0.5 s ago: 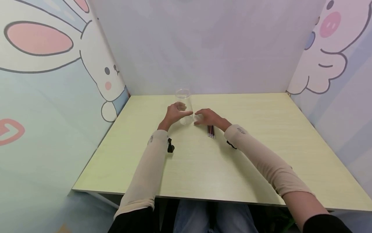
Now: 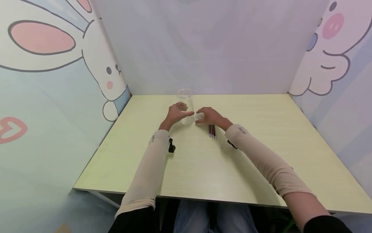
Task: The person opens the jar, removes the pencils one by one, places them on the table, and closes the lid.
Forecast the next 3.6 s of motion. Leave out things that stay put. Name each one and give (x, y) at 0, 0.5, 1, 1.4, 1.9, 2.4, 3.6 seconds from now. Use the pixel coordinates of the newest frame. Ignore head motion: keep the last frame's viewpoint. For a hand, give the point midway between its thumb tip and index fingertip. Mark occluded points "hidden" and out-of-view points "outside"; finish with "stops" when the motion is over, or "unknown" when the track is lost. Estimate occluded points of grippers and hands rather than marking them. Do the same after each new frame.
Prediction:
clear plastic jar lid: (201, 117) (203, 96) (193, 86) (184, 92) stops
right hand: (196, 118) (198, 96) (186, 86) (177, 92) stops

